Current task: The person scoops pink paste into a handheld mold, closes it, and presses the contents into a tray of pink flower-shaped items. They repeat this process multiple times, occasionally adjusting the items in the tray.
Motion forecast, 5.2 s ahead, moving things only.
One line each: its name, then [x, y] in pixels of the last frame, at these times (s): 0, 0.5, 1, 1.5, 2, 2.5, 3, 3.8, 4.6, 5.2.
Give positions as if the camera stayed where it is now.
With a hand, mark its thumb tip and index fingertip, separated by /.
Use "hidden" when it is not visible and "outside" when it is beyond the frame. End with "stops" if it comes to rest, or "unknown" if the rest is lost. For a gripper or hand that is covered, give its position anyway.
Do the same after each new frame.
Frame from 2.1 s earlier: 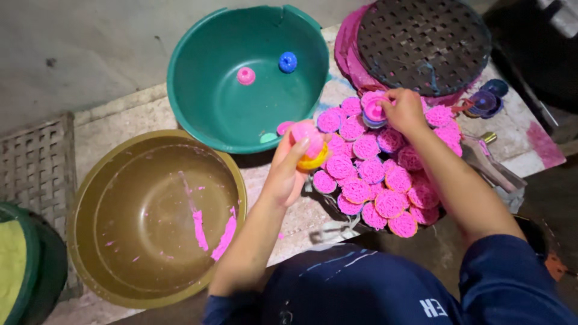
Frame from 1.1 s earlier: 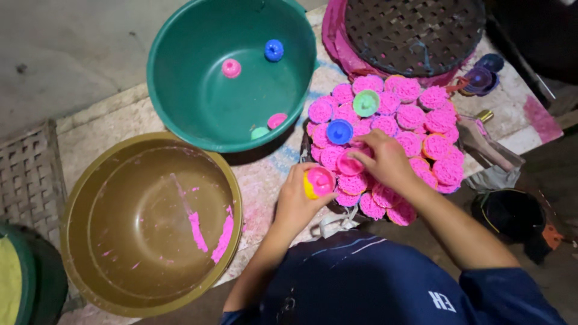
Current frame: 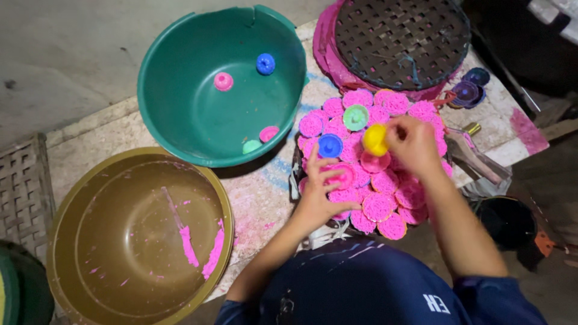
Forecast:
yellow plastic mold: [376, 140] [377, 132] [379, 124] stops
green plastic mold: [356, 117] [358, 120] [344, 119] stops
pink plastic mold: [223, 81] [223, 81] [223, 81] [237, 95] [254, 135] [261, 154] [259, 97] [329, 167] stops
blue plastic mold: [265, 63] [265, 63] [265, 63] [261, 100] [258, 127] [318, 110] [404, 86] [405, 128] [399, 132] [399, 132]
pink plastic mold: [268, 134] [268, 134] [268, 134] [268, 134] [268, 134] [263, 142] [395, 98] [412, 105] [407, 113] [407, 113]
green plastic mold: [251, 146] [251, 146] [251, 146] [251, 146] [251, 146] [249, 167] [273, 98] [350, 163] [400, 162] [398, 162]
left hand: [360, 209]/[314, 145] [318, 211]/[280, 167] [236, 176]/[229, 150] [235, 100]/[236, 78] [263, 138]/[251, 137] [266, 168]/[260, 145] [274, 108]/[274, 90] [346, 185]/[339, 151] [365, 194]/[365, 152] [333, 186]/[325, 158]
right hand: [390, 130]/[389, 126] [365, 114]/[369, 107] [341, 109]/[339, 99] [270, 90]/[258, 81] [265, 144]/[268, 132] [264, 149]/[254, 127] [399, 105]/[395, 91] [385, 146]/[401, 112] [405, 153]/[412, 146] [362, 158]/[363, 151]

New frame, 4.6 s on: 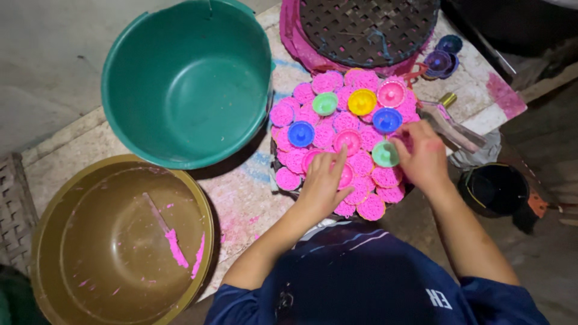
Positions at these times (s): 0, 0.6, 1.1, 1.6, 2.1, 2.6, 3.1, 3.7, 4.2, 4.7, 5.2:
yellow plastic mold: [362, 102] [362, 102] [352, 104] [349, 105] [349, 105] [349, 105] [349, 105] [349, 105] [349, 105] hidden hidden
pink plastic mold: [391, 94] [391, 94] [387, 96] [383, 99] [376, 97] [376, 92] [376, 92] [376, 92] [376, 92] hidden hidden
wooden hand press with brass nozzle: [449, 125] [449, 125] [449, 125] [449, 125] [449, 125] [449, 125] [449, 125] [449, 98] [323, 268] outside outside
left hand: [354, 189]/[348, 146] [318, 187]/[306, 159] [296, 190]/[284, 167] [288, 192]/[277, 170] [287, 192]/[274, 171] [286, 193]/[273, 171] [284, 192]/[269, 173] [303, 176]/[292, 157] [382, 267]/[389, 238] outside outside
right hand: [392, 140]/[398, 132] [347, 150]/[347, 143] [365, 110]/[365, 102] [379, 91]/[379, 83] [384, 98]/[378, 93] [335, 108]/[332, 102] [350, 89]/[348, 75] [457, 131]/[475, 110] [404, 255]/[384, 221] outside [2, 281]/outside

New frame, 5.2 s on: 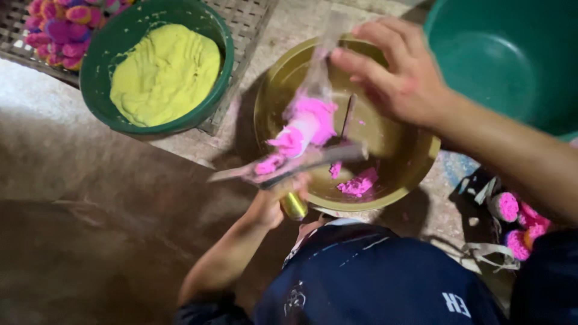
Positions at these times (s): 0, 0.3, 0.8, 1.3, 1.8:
wooden hand press with brass nozzle: [294, 149] [285, 146] [266, 148] [267, 137] [315, 165]
paste-covered knife: [344, 134] [356, 151] [381, 177] [378, 187] [372, 150]
lump of pink paste: [358, 184] [358, 184] [354, 185] [349, 188] [344, 159]
left hand: [303, 188]/[306, 176] [299, 170]/[300, 164] [292, 165]/[293, 157] [293, 151]/[285, 140] [342, 164]/[334, 130]
right hand: [371, 82]/[358, 66] [360, 137]/[352, 128] [406, 186]/[408, 186] [398, 207]/[384, 201] [411, 157]/[401, 148]

